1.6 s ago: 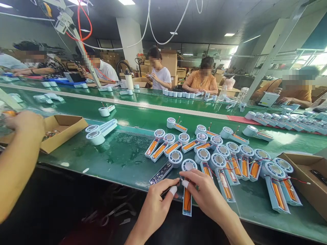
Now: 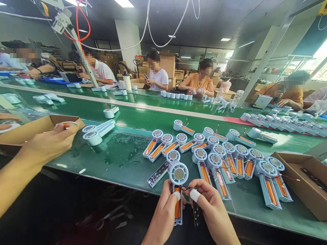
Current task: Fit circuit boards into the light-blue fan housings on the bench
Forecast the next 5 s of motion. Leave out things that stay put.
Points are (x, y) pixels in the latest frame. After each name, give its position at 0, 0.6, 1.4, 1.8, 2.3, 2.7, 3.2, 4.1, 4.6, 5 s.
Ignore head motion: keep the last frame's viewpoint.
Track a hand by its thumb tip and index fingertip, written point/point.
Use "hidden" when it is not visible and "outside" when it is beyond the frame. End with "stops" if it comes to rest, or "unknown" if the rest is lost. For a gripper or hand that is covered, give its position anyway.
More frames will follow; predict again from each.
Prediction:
light-blue fan housing: (178, 191) (178, 187) (184, 194) (187, 190) (182, 186) (182, 184) (184, 184) (190, 171) stops
black circuit board: (196, 210) (200, 207) (194, 211) (197, 204) (188, 197) (187, 201) (186, 200) (191, 181) stops
light-blue fan housing with circuit board: (162, 170) (162, 170) (162, 170) (162, 170) (162, 170) (162, 170) (162, 170) (169, 170) stops
left hand: (175, 191)/(179, 184) (178, 186)/(178, 181) (181, 188)/(186, 185) (187, 188)/(186, 180) (178, 185)/(179, 179) (181, 189)/(175, 178) (180, 183)/(178, 176) (166, 186)/(169, 173) (166, 186)/(169, 173) (166, 184)/(170, 168)
right hand: (191, 190)/(188, 188) (192, 189)/(191, 181) (189, 194)/(191, 218) (195, 190)/(193, 210) (192, 206)/(190, 186) (190, 209)/(190, 183) (190, 213)/(191, 182) (189, 190)/(190, 176) (189, 191)/(190, 178) (186, 190)/(188, 174)

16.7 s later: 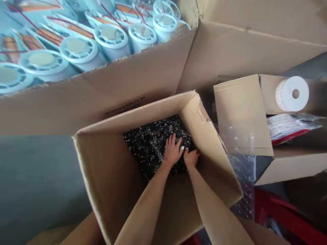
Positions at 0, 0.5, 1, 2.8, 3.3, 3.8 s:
left hand: (182, 148)/(181, 138) (179, 153)/(183, 143) (176, 149)/(177, 139) (169, 150)/(168, 143) (171, 147)/(168, 140) (170, 144)/(167, 137)

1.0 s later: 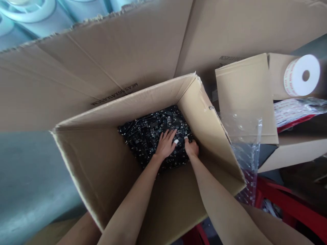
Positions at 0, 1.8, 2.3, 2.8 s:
left hand: (175, 141)/(176, 130) (168, 142)/(167, 134) (170, 139)/(166, 132) (169, 136)/(166, 129)

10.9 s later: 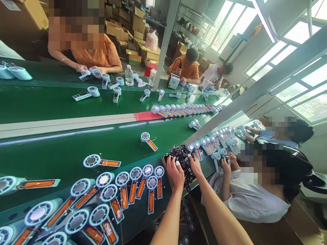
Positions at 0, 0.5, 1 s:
left hand: (178, 161)/(175, 156) (174, 155)/(170, 150) (172, 152)/(169, 148)

